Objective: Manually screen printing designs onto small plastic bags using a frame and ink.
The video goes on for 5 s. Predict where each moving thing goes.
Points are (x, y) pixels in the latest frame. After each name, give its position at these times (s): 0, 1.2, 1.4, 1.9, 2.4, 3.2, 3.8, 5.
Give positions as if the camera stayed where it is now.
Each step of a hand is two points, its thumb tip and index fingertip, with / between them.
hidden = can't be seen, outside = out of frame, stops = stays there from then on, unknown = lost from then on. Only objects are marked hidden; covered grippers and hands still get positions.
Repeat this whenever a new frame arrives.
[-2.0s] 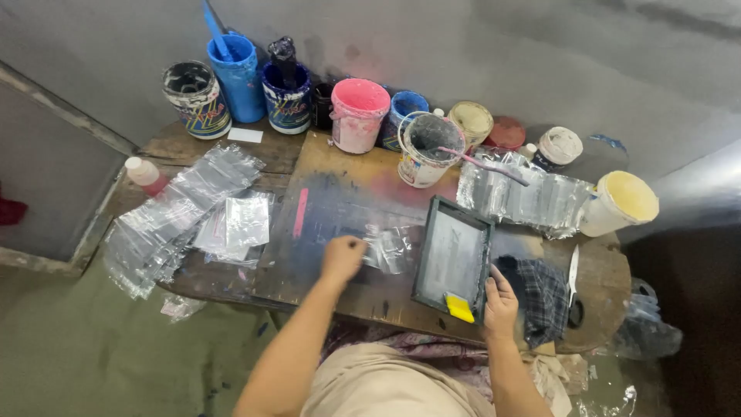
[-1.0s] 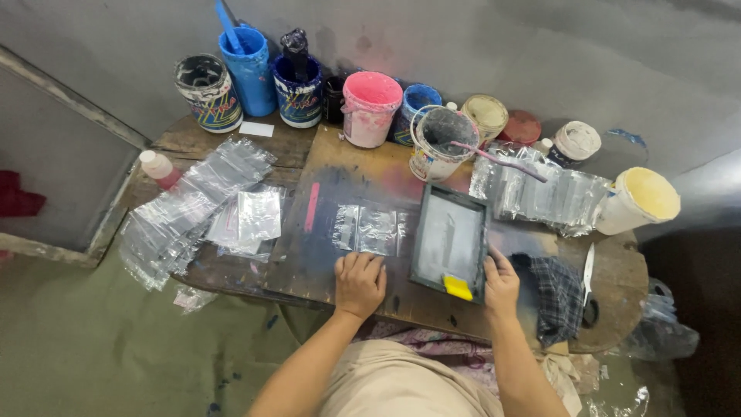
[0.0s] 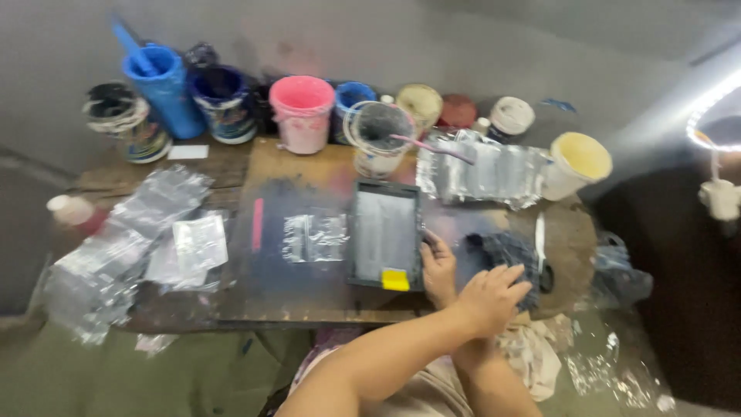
black screen printing frame: (386, 235) (385, 241) (383, 250) (398, 246) (396, 258) (417, 232) (413, 256) (446, 217)
dark plaid cloth: (507, 259) (321, 235) (327, 238) (343, 231) (350, 251) (380, 281) (354, 279) (393, 305)
left hand: (514, 308)/(527, 286) (302, 230)/(296, 206) (317, 230)/(317, 209) (333, 217)/(333, 202) (341, 216)/(346, 213) (373, 265)/(380, 273) (328, 241)/(349, 249) (377, 266)/(385, 274)
right hand: (423, 244)/(423, 231) (426, 245)/(424, 231) (427, 252)/(426, 235) (446, 249)/(441, 237) (439, 249)/(436, 232) (454, 236)/(458, 221) (449, 249)/(449, 234) (485, 221)/(487, 208)

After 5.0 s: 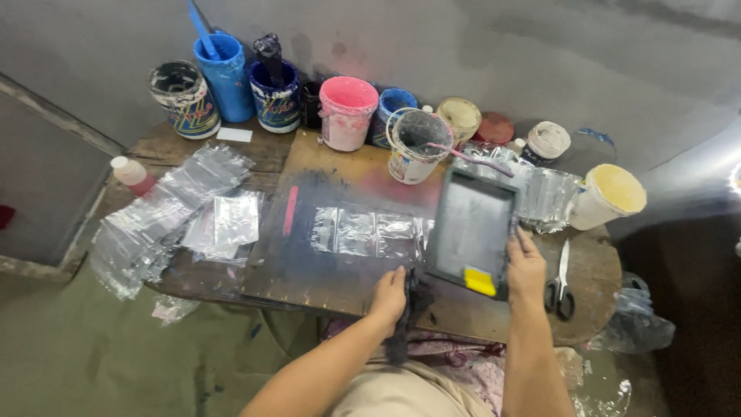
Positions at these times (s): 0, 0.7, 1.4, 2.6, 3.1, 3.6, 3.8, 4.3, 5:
black screen printing frame: (472, 231) (425, 244) (413, 236) (406, 234) stops
dark plaid cloth: (408, 310) (515, 285) stops
left hand: (400, 268)/(405, 277) (396, 288)/(386, 259) (382, 283)/(390, 260) (374, 277)/(382, 256) (373, 277)/(372, 257) (372, 277)/(374, 257) (372, 276)/(378, 262) stops
right hand: (512, 240)/(515, 227) (464, 245)/(466, 237) (446, 260)/(460, 241) (424, 287)/(444, 253) (417, 283)/(438, 250) (418, 285)/(436, 248) stops

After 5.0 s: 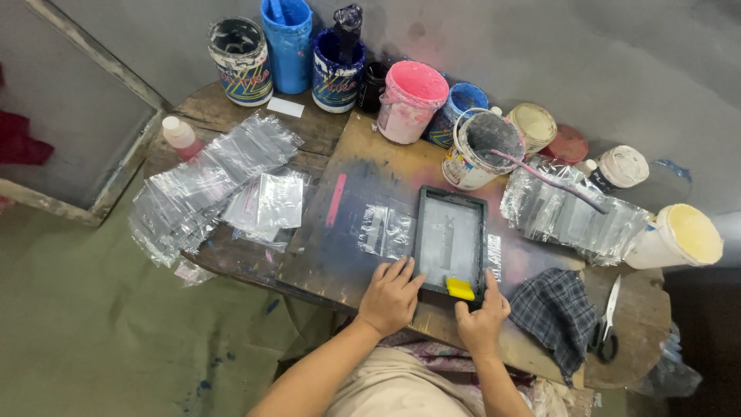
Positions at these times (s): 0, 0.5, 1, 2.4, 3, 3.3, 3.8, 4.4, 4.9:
short strip of clear plastic bags: (394, 234) (394, 234) (400, 230) (430, 216) stops
left hand: (416, 289)/(426, 274) (414, 290)/(422, 273) (395, 256)/(397, 230) (416, 265)/(401, 229) (417, 266)/(401, 229) (420, 268)/(401, 227) (421, 271)/(400, 226) (423, 283)/(401, 227) (424, 282)/(401, 226)
right hand: (464, 304)/(486, 272) (462, 304)/(485, 271) (501, 271)/(493, 252) (499, 271)/(495, 252) (497, 255)/(495, 241) (493, 256)/(491, 238) (492, 253)/(493, 237) (482, 253)/(493, 236) (482, 252)/(494, 236)

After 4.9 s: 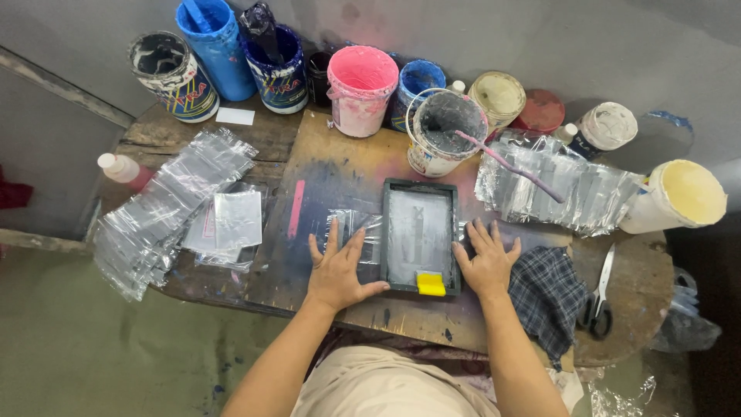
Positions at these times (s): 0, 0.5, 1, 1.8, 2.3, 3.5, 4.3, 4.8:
yellow squeegee: (431, 284) (431, 284) (431, 284) (430, 281) (434, 275) (422, 278) (428, 197) (419, 261)
left hand: (390, 287)/(362, 231) (389, 287)/(363, 233) (387, 282)/(365, 238) (426, 225)/(403, 193) (415, 218)/(397, 188) (394, 217)/(394, 184) stops
right hand: (455, 243)/(468, 225) (454, 244)/(467, 225) (455, 243)/(471, 220) (435, 293)/(436, 283) (446, 278)/(446, 276) (436, 280)/(433, 282) (437, 200)/(433, 196) (431, 269)/(421, 258)

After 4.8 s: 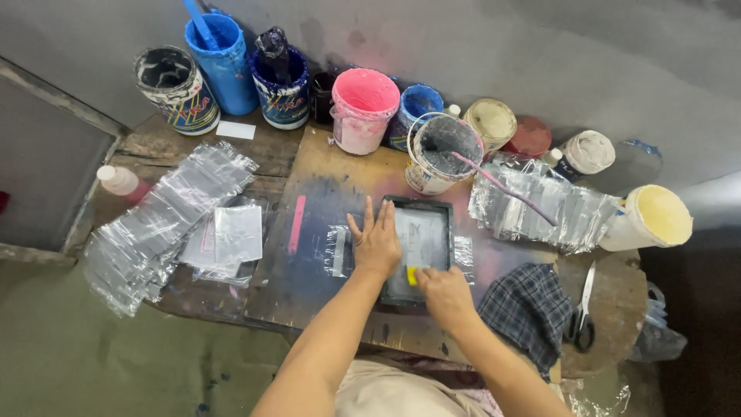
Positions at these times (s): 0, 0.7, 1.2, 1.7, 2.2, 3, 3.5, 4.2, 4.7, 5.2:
yellow squeegee: (415, 276) (425, 265) (424, 221) (418, 286) (428, 222) (414, 220) (420, 289) (425, 248) (420, 295) (431, 248)
right hand: (426, 284)/(417, 273) (439, 271)/(429, 266) (432, 225)/(426, 222) (434, 292)/(421, 286) (440, 229)/(431, 223) (428, 223)/(418, 222) (434, 288)/(429, 288) (433, 252)/(428, 252) (434, 297)/(425, 295) (443, 252)/(438, 257)

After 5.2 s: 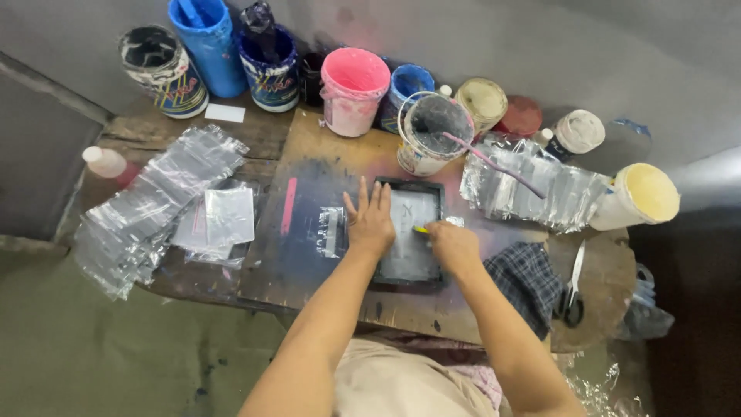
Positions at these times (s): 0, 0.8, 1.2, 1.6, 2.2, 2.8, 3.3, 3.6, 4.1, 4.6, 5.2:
yellow squeegee: (423, 229) (425, 232) (420, 245) (417, 258) (413, 245) (413, 201) (407, 219) (409, 253) (414, 265) (398, 195) (390, 247)
left hand: (381, 215)/(387, 186) (401, 292)/(385, 222) (382, 280)/(402, 218) (382, 278)/(404, 221) (382, 285)/(397, 218) (390, 293)/(390, 212) (389, 291)/(385, 211) (390, 291)/(384, 210) (391, 294)/(384, 212) (390, 292)/(379, 211) (387, 290)/(379, 209)
right hand: (434, 233)/(430, 238) (437, 236)/(431, 238) (436, 246)/(431, 253) (433, 265)/(428, 268) (426, 251)/(420, 251) (422, 206)/(421, 206) (423, 222)/(416, 226) (425, 255)/(418, 260) (427, 270)/(421, 267) (409, 198)/(403, 198) (404, 251)/(395, 249)

